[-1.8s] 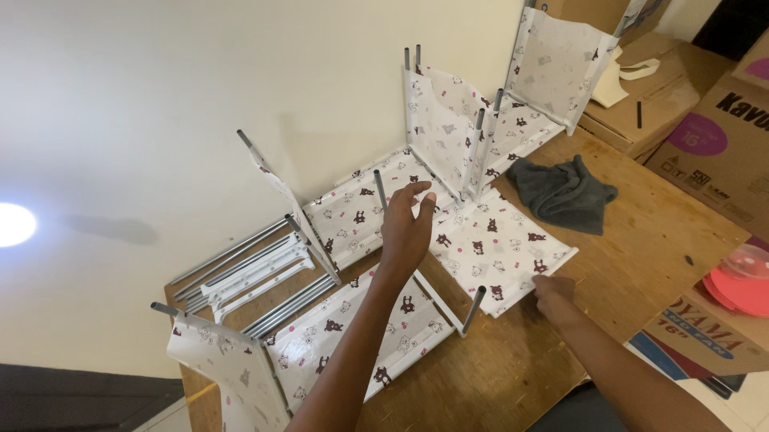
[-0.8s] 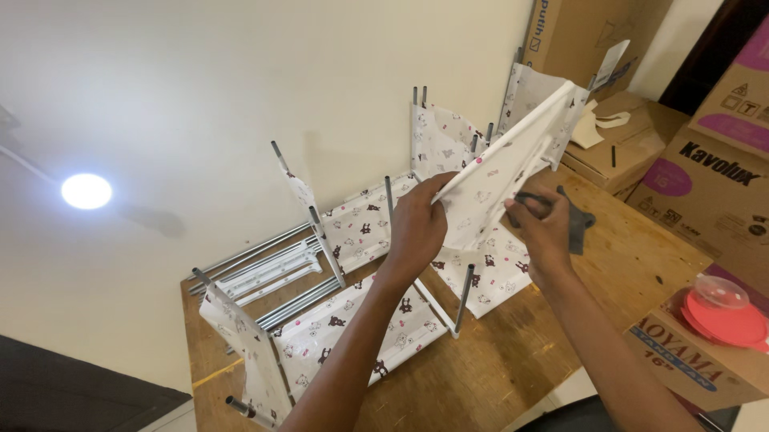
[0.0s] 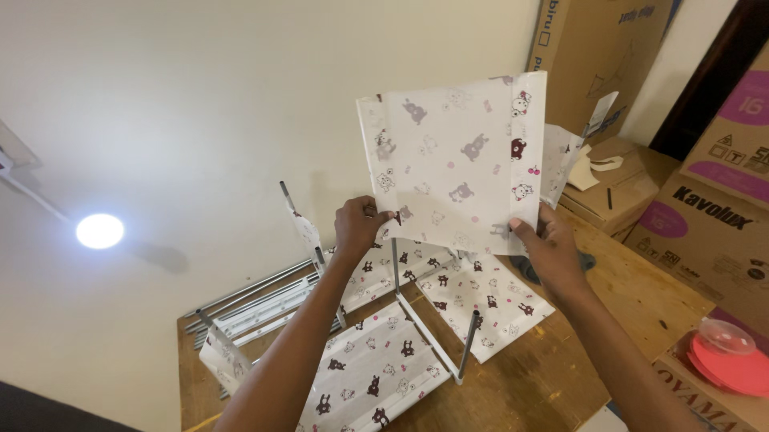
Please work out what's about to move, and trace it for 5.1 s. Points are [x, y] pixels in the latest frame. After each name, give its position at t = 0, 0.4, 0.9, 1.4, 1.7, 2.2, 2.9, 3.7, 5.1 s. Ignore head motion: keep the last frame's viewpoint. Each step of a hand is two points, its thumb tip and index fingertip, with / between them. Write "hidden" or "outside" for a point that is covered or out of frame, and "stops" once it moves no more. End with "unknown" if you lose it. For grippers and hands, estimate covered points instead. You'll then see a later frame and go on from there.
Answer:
white bear-print fabric panel: [453, 164] [444, 158] [451, 168] [452, 201] [449, 204] [421, 200] [424, 204] [435, 201] [440, 204]
left hand: [392, 216]/[379, 213] [388, 201]/[376, 199] [387, 220]/[384, 211] [389, 230]/[383, 224] [441, 260]/[431, 248] [466, 293]/[465, 284] [472, 300]/[462, 286] [474, 312]/[461, 290] [479, 315]/[461, 288]
right hand: [513, 223]/[510, 207] [500, 215]/[500, 202] [494, 229]/[493, 216] [489, 275]/[479, 259] [482, 280]/[474, 267] [468, 280]/[468, 263] [469, 285]/[473, 272] [476, 283]/[475, 269] [471, 295]/[470, 269]

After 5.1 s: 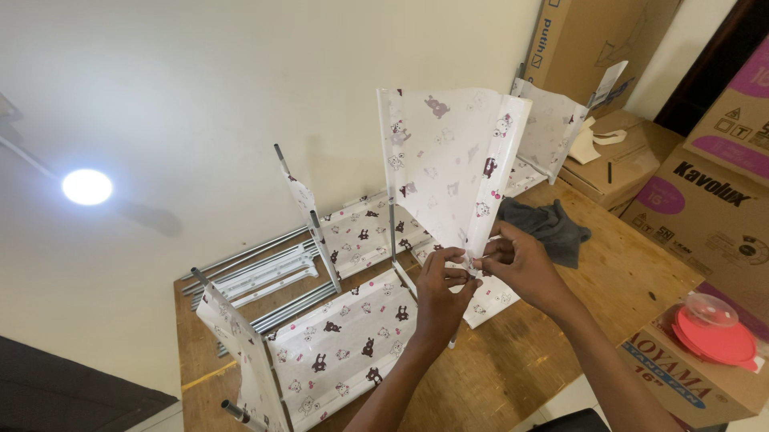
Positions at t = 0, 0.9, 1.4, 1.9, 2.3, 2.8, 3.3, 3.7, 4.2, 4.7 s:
white bear-print fabric panel: [448, 168] [433, 184] [437, 207] [435, 232] [436, 245] [439, 250] [433, 263] [429, 267] [435, 272] [429, 263]
left hand: [480, 282]/[465, 254] [388, 192]/[376, 174] [390, 204]/[385, 193] [394, 196]/[391, 187] [395, 202]/[394, 197] [391, 199]/[391, 192] [393, 212]/[393, 207] [395, 207]/[396, 201] [394, 217]/[384, 208] [358, 378]/[356, 367]
right hand: [474, 262]/[474, 236] [465, 285]/[472, 268] [465, 296]/[470, 285] [460, 296]/[468, 281] [460, 300]/[471, 297] [474, 287]/[486, 281] [468, 301]/[484, 300] [464, 301]/[480, 301] [466, 309]/[481, 293] [450, 322]/[463, 304]

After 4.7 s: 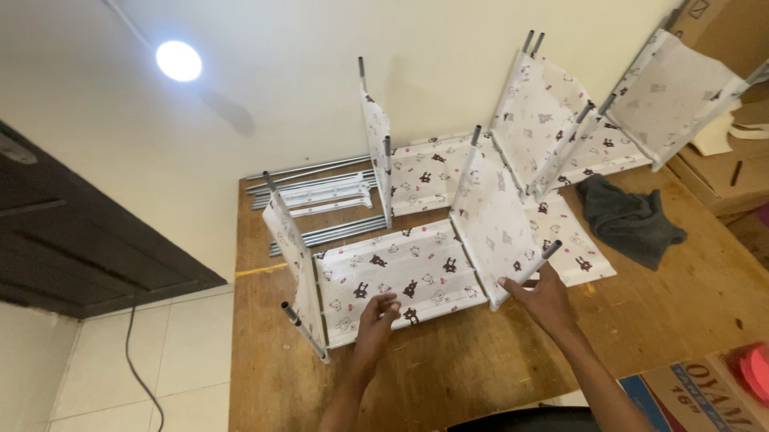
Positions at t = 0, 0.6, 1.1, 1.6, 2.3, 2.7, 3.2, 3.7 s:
white bear-print fabric panel: [494, 216] [498, 220] [484, 217] [301, 253] outside outside outside outside
shoe rack tier with metal poles and printed fabric: [396, 276] [397, 284] [368, 314] [205, 410] outside outside outside outside
left hand: [397, 307]/[396, 297] [334, 329]/[328, 324] [265, 355]/[271, 352] outside outside outside outside outside
right hand: [502, 280]/[519, 265] [495, 272]/[494, 277] [487, 284]/[493, 285] [340, 325]/[355, 324] [46, 407]/[78, 383] outside/[11, 413] outside outside

